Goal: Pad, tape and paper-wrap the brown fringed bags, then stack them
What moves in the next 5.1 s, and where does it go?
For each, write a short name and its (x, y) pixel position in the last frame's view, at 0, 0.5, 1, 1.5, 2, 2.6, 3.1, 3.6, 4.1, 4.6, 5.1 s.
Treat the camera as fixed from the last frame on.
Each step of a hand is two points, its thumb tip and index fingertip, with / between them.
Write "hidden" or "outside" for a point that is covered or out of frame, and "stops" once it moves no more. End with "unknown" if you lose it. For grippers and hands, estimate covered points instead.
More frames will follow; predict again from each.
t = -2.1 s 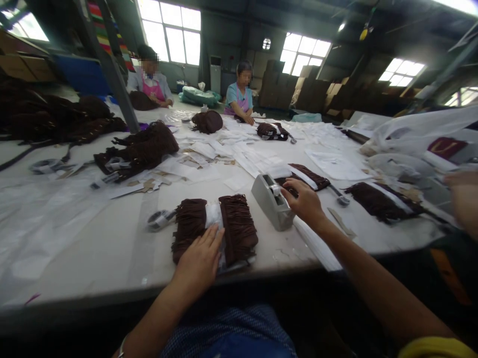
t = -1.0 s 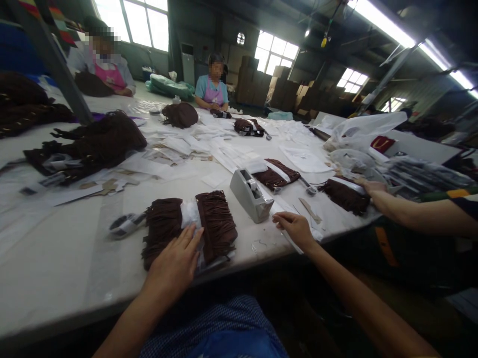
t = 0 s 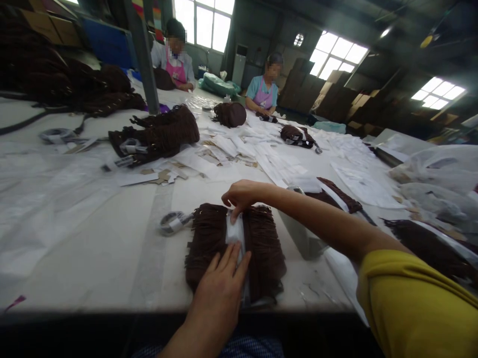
left hand: (231, 284)/(249, 253) (230, 279)/(252, 253) (234, 312)/(245, 287) (229, 317)/(243, 300) (193, 288)/(199, 267) (195, 287)/(209, 284) (217, 263)/(226, 256) (179, 264)/(189, 266) (148, 305)/(143, 317) (217, 260)/(220, 236) (184, 253)/(191, 248)
right hand: (232, 221)/(232, 210) (241, 214)/(233, 209) (294, 287)/(286, 272) (284, 304)/(279, 296) (274, 310)/(268, 291) (228, 252)/(230, 222) (232, 249)/(231, 224) (240, 240)/(233, 220) (244, 238)/(235, 221) (288, 237)/(281, 229) (281, 228)/(276, 229)

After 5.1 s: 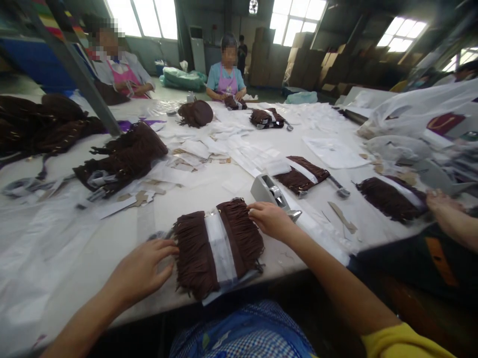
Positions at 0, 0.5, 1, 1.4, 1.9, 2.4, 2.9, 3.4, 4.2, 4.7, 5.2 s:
brown fringed bag with white paper band: (219, 248) (213, 252) (216, 250) (216, 250) (216, 250) (216, 250) (216, 250) (216, 250) (216, 250) (220, 264) (216, 292)
left hand: (171, 262)/(178, 255) (177, 244)/(171, 249) (173, 246)/(169, 254) (167, 245)/(167, 241) (187, 270)/(189, 261) (190, 272)/(191, 268) (189, 272)/(191, 267) (180, 292)/(186, 283) (180, 311)/(188, 304) (209, 313)/(218, 302) (176, 317)/(186, 297)
right hand: (253, 216)/(250, 218) (228, 209)/(223, 207) (234, 222)/(225, 218) (243, 230)/(228, 231) (271, 230)/(254, 235) (256, 234)/(259, 238) (263, 232)/(255, 223) (265, 246)/(271, 244) (244, 231)/(234, 229) (213, 230)/(220, 228) (233, 242)/(233, 255)

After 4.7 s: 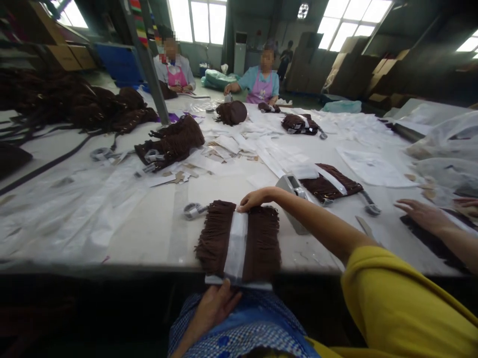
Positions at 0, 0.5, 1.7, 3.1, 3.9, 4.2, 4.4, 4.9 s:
brown fringed bag with white paper band: (238, 244) (233, 263) (326, 179) stops
brown fringed bag: (179, 137) (179, 137) (179, 137) (182, 127) (223, 179) (220, 230) (222, 230) (222, 227)
left hand: (226, 276)/(232, 274) (202, 269)/(208, 260) (222, 199)/(224, 200) (190, 116)/(185, 114) (200, 166)/(208, 152) (195, 245)/(204, 223) (166, 246)/(167, 238) (201, 246)/(193, 230)
right hand: (237, 213)/(241, 215) (256, 223)/(253, 235) (346, 176)/(343, 182) (247, 167)/(239, 163) (250, 190)/(255, 169) (254, 245)/(252, 229) (258, 251)/(258, 246) (258, 237)/(256, 223)

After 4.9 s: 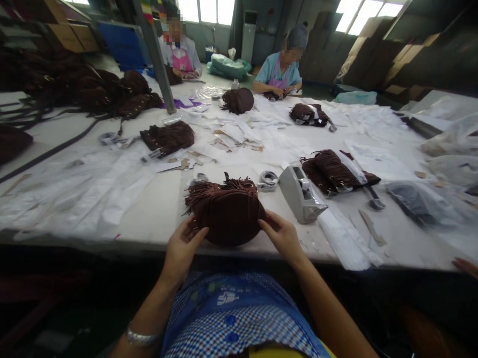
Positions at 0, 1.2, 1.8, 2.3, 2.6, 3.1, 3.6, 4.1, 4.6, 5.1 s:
brown fringed bag: (226, 212) (228, 216) (231, 219) (234, 216) (228, 215) (230, 216) (240, 217) (234, 218) (235, 221) (236, 231)
left hand: (206, 227)/(198, 214) (204, 227)/(196, 228) (211, 225)/(214, 214) (224, 226)/(227, 213) (212, 258)/(227, 247) (235, 251)/(238, 241) (231, 249)/(242, 227) (239, 246)/(241, 223) (205, 253)/(221, 242) (222, 250)/(232, 243)
right hand: (261, 222)/(259, 210) (254, 225)/(262, 226) (256, 228)/(261, 225) (241, 225)/(237, 213) (256, 240)/(246, 238) (263, 234)/(257, 227) (268, 242)/(265, 230) (274, 238)/(270, 232) (266, 235)/(256, 237) (265, 248)/(255, 244)

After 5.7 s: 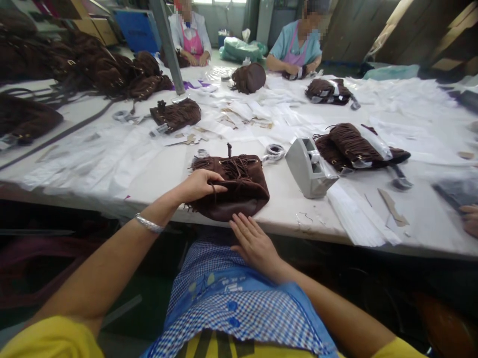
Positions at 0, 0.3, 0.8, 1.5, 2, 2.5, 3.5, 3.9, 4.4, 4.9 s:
left hand: (227, 190)/(226, 189) (226, 199)/(228, 197) (222, 213)/(232, 205) (228, 217)/(240, 209) (203, 205)/(191, 189) (202, 194)/(195, 178) (222, 191)/(228, 177) (231, 203)/(233, 187) (226, 218)/(230, 196) (213, 219)/(214, 198)
right hand: (233, 245)/(229, 223) (229, 229)/(225, 208) (238, 222)/(234, 214) (241, 199)/(230, 189) (226, 188)/(221, 173) (225, 189)/(221, 174) (225, 193)/(224, 174) (266, 181)/(266, 176) (249, 175)/(249, 165) (230, 190)/(228, 177)

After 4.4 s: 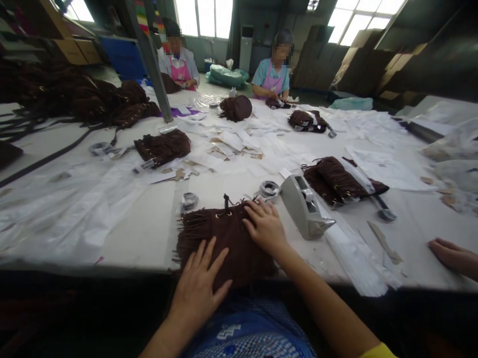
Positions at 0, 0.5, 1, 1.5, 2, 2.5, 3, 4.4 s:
small white padding paper: hidden hidden hidden (252, 174) (237, 183) (222, 202) (230, 225) (224, 226)
left hand: (223, 277)/(227, 249) (209, 282)/(208, 254) (234, 223)/(236, 213) (229, 229)/(231, 221) (220, 220)/(225, 215) (210, 217)/(224, 213) (224, 217)/(226, 215) (226, 230)/(227, 248)
right hand: (246, 221)/(245, 208) (227, 242)/(224, 224) (240, 233)/(228, 225) (249, 171)/(253, 166) (240, 177)/(236, 177) (225, 197)/(220, 193) (235, 223)/(233, 220) (228, 220)/(227, 222)

